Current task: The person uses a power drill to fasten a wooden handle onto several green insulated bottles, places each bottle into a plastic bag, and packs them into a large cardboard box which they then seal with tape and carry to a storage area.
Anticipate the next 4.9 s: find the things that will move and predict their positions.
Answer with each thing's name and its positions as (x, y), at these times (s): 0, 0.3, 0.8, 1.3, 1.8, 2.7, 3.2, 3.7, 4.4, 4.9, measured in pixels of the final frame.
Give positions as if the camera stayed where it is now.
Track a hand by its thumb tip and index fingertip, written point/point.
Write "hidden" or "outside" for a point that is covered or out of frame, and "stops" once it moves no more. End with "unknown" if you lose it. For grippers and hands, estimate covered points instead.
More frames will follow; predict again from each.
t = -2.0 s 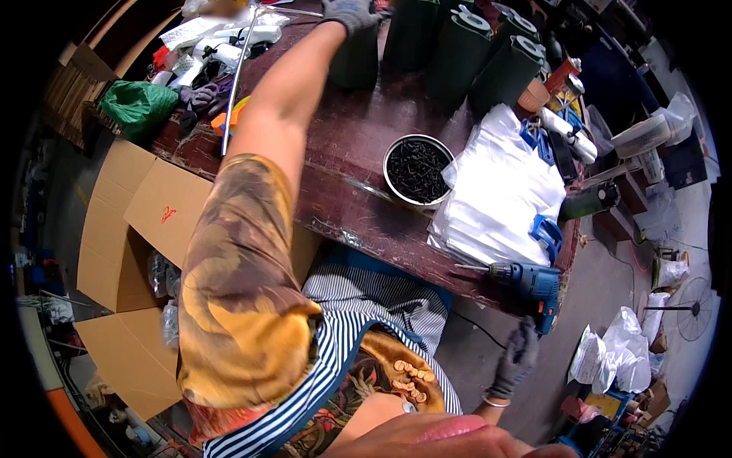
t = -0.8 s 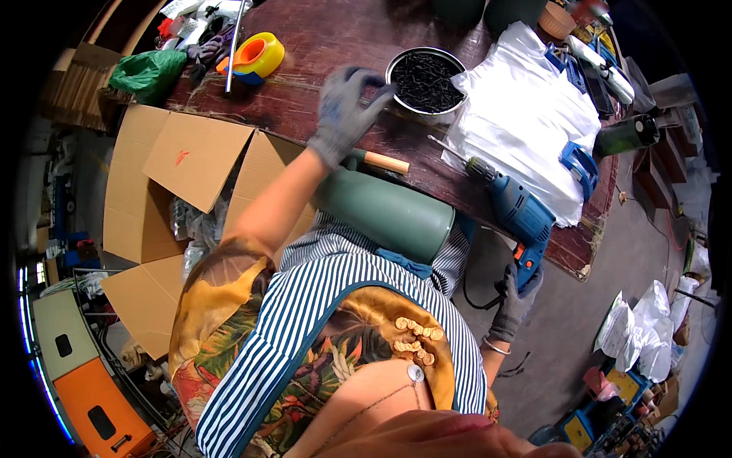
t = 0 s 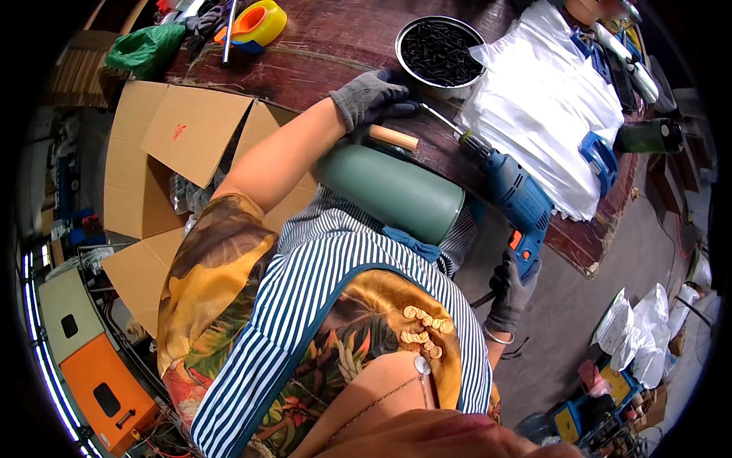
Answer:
green insulated bottle with wooden handle: (389, 189) (389, 189) (389, 189) (389, 189) (389, 189) (391, 181) (391, 164) (407, 198) (434, 194) (434, 194)
blue power drill: (517, 197) (515, 195) (516, 195) (518, 195) (522, 200) (512, 208) (513, 209) (544, 217) (588, 225) (588, 225)
clear plastic bag: hidden hidden hidden hidden hidden hidden hidden hidden (543, 98) (553, 77)
left hand: (408, 90)/(413, 86) (412, 92)/(414, 91) (415, 88)/(416, 87) (416, 93)/(417, 89) (394, 92)/(391, 75) (380, 139)/(394, 123) (373, 98)/(391, 112) (395, 173)/(394, 154) (477, 223)/(506, 219) (500, 6)/(500, 8)
right hand: (509, 257)/(526, 249) (505, 256)/(523, 249) (500, 253)/(524, 247) (509, 255)/(523, 247) (551, 245)/(520, 232) (554, 242)/(522, 246) (553, 235)/(519, 246) (564, 245)/(562, 236) (529, 91)/(540, 88) (610, 124)/(605, 110)

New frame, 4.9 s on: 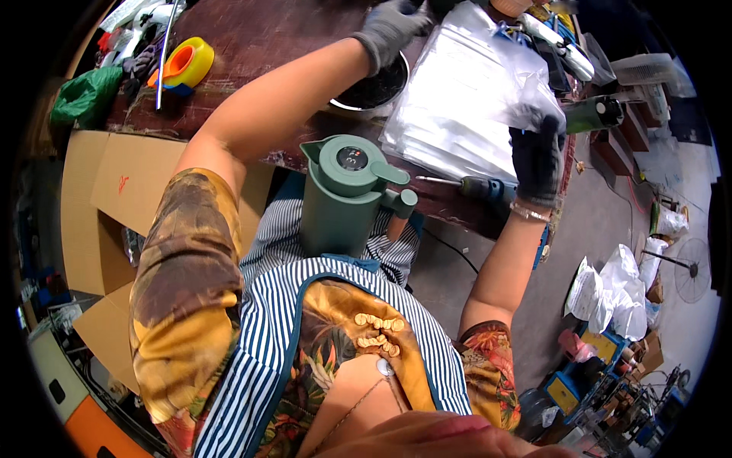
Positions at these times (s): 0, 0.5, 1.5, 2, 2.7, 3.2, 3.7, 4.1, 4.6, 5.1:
green insulated bottle with wooden handle: (343, 200) (343, 200) (343, 200) (343, 200) (343, 200) (343, 200) (343, 200) (343, 200) (237, 268) (102, 300)
clear plastic bag: (480, 80) (432, 75) (474, 119) (448, 119) (341, 85) (333, 122) (322, 133) (351, 180) (250, 238) (98, 298)
left hand: (424, 16)/(425, 17) (343, 101)/(350, 67) (451, 150)/(491, 99) (413, 90)/(432, 73) (338, 101)/(338, 78) (291, 159)/(295, 150) (267, 213)/(278, 202) (321, 137)/(347, 103) (234, 211)/(262, 193) (123, 266)/(118, 266)
right hand: (543, 118)/(538, 105) (504, 109)/(506, 92) (526, 158)/(516, 124) (461, 191)/(473, 188) (451, 169)/(453, 162) (418, 206)/(423, 192) (388, 203)/(388, 193) (366, 294)/(362, 275) (368, 265)/(363, 250) (315, 217)/(309, 207)

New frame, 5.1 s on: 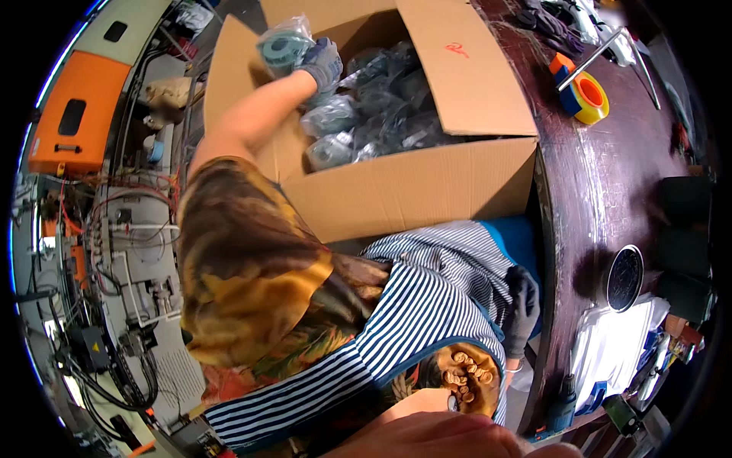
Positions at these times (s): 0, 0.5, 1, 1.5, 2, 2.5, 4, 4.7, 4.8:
green insulated bottle with wooden handle: (287, 53) (328, 68) (332, 68) hidden hidden hidden hidden hidden hidden
clear plastic bag: (286, 46) (329, 63) (331, 63) hidden hidden hidden hidden hidden hidden
large cardboard box with red print: (372, 120) (372, 120) (377, 114) (406, 133) (402, 98) (397, 81) (396, 93) (371, 150) (377, 142)
blue and orange tape dispenser: (581, 94) (581, 94) (581, 94) (581, 94) (581, 94) (581, 94) (581, 94) (576, 97) (581, 110)
left hand: (337, 66)/(331, 58) (342, 92)/(339, 87) (213, 71)/(190, 71) (287, 198)/(292, 171) (246, 134)/(237, 120) (297, 124)/(286, 112) (307, 108)/(270, 114) (283, 95)/(259, 90) (288, 93)/(263, 87)
right hand: (522, 287)/(522, 274) (503, 264)/(504, 250) (473, 156)/(486, 126) (545, 235)/(559, 219) (575, 245)/(585, 233) (543, 191)/(561, 170) (495, 112)/(529, 112) (562, 106)/(587, 97) (566, 119)/(590, 115)

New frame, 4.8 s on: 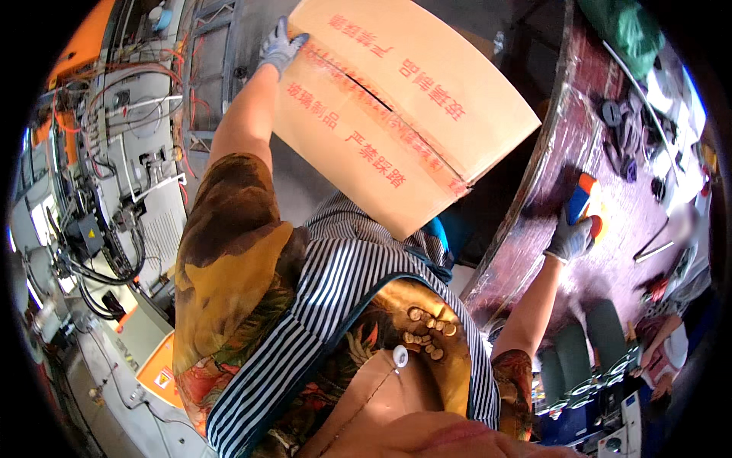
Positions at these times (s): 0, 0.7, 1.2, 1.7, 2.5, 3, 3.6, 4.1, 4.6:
large cardboard box with red print: (389, 111) (380, 106) (370, 102) (347, 84) stops
blue and orange tape dispenser: (584, 206) (506, 52) (490, 30) (372, 105) (364, 111) (333, 90) (341, 80) (494, 221) (558, 213)
left hand: (306, 36)/(279, 20) (317, 39)/(286, 28) (312, 33)/(283, 26) (319, 54)/(322, 46) (376, 87)/(386, 91) (284, 28)/(275, 23) (313, 25)/(296, 25) (297, 29)/(281, 27) (296, 27)/(282, 26)
right hand: (564, 205)/(586, 218) (495, 66)/(519, 56) (480, 60)/(504, 50) (385, 134)/(399, 123) (383, 146)/(400, 124) (362, 116)/(384, 103) (381, 113)/(398, 103) (494, 240)/(515, 240) (556, 229)/(565, 236)

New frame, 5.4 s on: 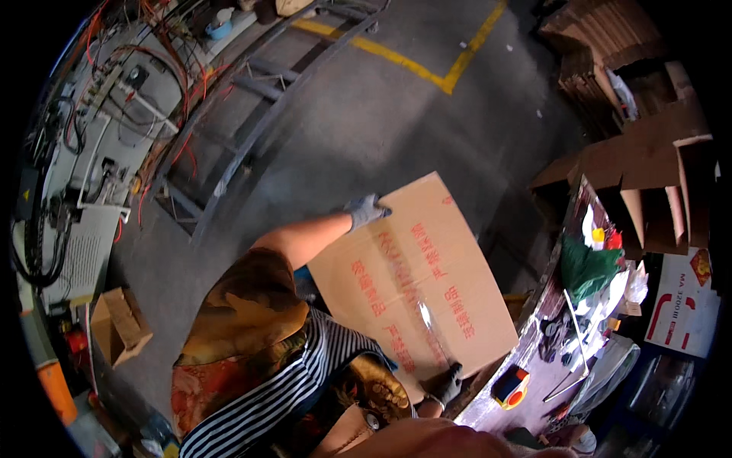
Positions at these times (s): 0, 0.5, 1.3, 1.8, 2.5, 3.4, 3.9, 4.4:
large cardboard box with red print: (412, 286) (330, 177) (343, 18) outside outside (349, 4) stops
left hand: (386, 208)/(375, 200) (262, 134)/(256, 142) (271, 7)/(267, 16) outside outside outside (365, 17)/(366, 21) (412, 17)/(410, 22)
right hand: (457, 361)/(449, 363) (428, 257)/(428, 258) (417, 19)/(417, 29) (399, 8)/(397, 13) (392, 4)/(395, 12) (380, 9)/(381, 16) (432, 36)/(428, 39) (426, 148)/(419, 142)

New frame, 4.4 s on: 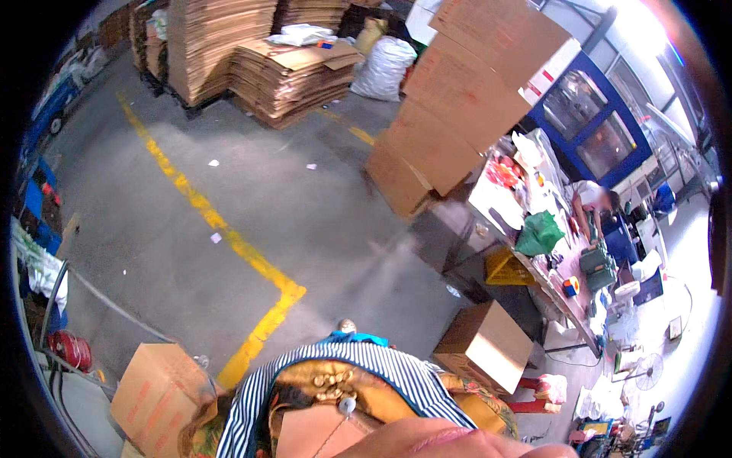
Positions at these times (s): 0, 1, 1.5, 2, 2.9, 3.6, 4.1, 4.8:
large cardboard box with red print: (498, 40) (493, 14) (567, 114) (573, 286) (571, 401) (577, 370) (549, 355) (538, 354)
left hand: (214, 354)/(219, 355) (372, 185)/(368, 190) (449, 69)/(455, 65) (471, 306)/(490, 290) (495, 410)/(495, 403) (568, 388)/(572, 381) (523, 337)/(519, 327) (542, 371)/(538, 362)
right hand: (425, 362)/(425, 371) (518, 67)/(523, 67) (628, 179)/(633, 171) (653, 303)/(652, 294) (615, 440)/(616, 432) (557, 408)/(558, 391) (553, 391)/(548, 391) (541, 394)/(535, 393)

